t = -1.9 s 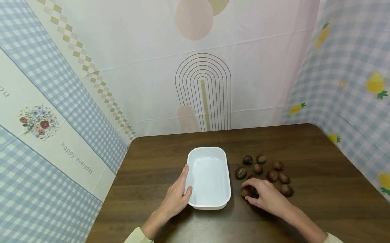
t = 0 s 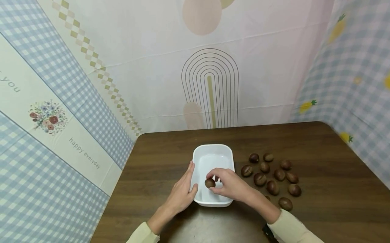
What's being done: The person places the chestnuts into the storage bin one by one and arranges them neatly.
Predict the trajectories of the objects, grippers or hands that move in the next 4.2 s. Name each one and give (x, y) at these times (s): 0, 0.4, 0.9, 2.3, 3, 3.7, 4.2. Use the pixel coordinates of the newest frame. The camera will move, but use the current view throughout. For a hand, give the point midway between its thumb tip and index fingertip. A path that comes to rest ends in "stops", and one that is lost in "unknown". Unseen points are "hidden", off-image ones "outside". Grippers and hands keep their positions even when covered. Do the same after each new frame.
white rectangular storage bin: (213, 175) (214, 175) (214, 175) (216, 172) (219, 168) stops
brown chestnut: (210, 183) (206, 189) (202, 192) (206, 187) stops
left hand: (196, 174) (196, 173) (196, 173) (198, 164) (201, 160) stops
right hand: (210, 184) (206, 189) (203, 192) (209, 181) (247, 163) (248, 169) (247, 171)

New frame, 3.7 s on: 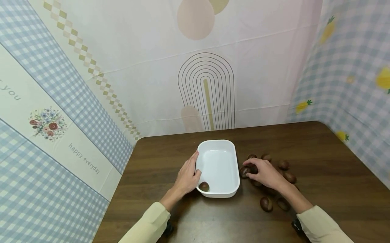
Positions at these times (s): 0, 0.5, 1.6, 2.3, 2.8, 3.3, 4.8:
brown chestnut: (245, 172) (245, 172) (246, 165) (237, 153) (218, 158) (207, 167) (205, 177)
right hand: (246, 169) (245, 171) (246, 163) (238, 152) (219, 158) (208, 167) (205, 174)

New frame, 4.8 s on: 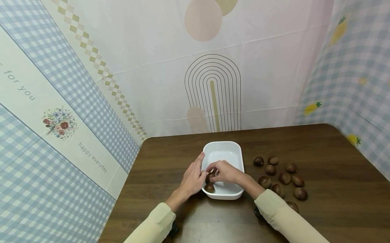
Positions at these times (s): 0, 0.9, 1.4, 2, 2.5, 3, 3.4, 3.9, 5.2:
dark brown chestnut: (258, 161) (258, 161) (258, 161) (258, 161) (258, 161) (258, 161) (257, 161) (256, 159) (231, 146)
right hand: (210, 175) (233, 140) (249, 143) (254, 152) (257, 157) (256, 160) (256, 160) (255, 158) (231, 145)

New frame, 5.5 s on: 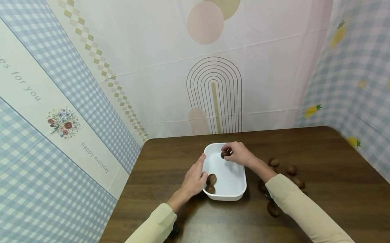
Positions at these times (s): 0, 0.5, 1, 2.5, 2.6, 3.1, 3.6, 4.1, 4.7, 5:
dark brown chestnut: (225, 155) (216, 163) (212, 168) stops
right hand: (224, 154) (216, 162) (212, 168) (218, 155) (221, 152) (239, 146) (258, 145) (266, 150) (270, 155) (271, 156)

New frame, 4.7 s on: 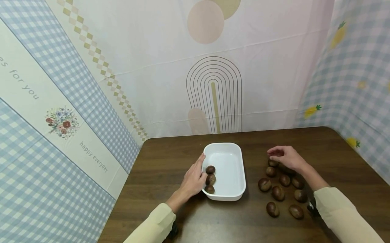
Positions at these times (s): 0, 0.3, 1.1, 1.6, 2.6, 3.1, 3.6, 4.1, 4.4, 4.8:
brown chestnut: (273, 162) (273, 162) (273, 162) (273, 162) (255, 146) (233, 144) (217, 153) (212, 159) (210, 161) (211, 162)
right hand: (270, 155) (271, 156) (271, 161) (270, 162) (252, 145) (231, 145) (216, 153) (211, 159) (209, 161) (209, 162)

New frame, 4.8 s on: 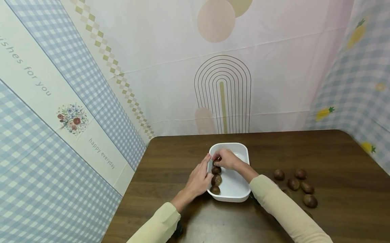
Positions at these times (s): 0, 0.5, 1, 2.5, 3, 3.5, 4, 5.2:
brown chestnut: (300, 173) (300, 173) (300, 173) (300, 173) (300, 173) (300, 175) (300, 174) (256, 147)
right hand: (215, 162) (216, 160) (228, 152) (287, 164) (297, 172) (299, 175) (299, 174) (253, 148)

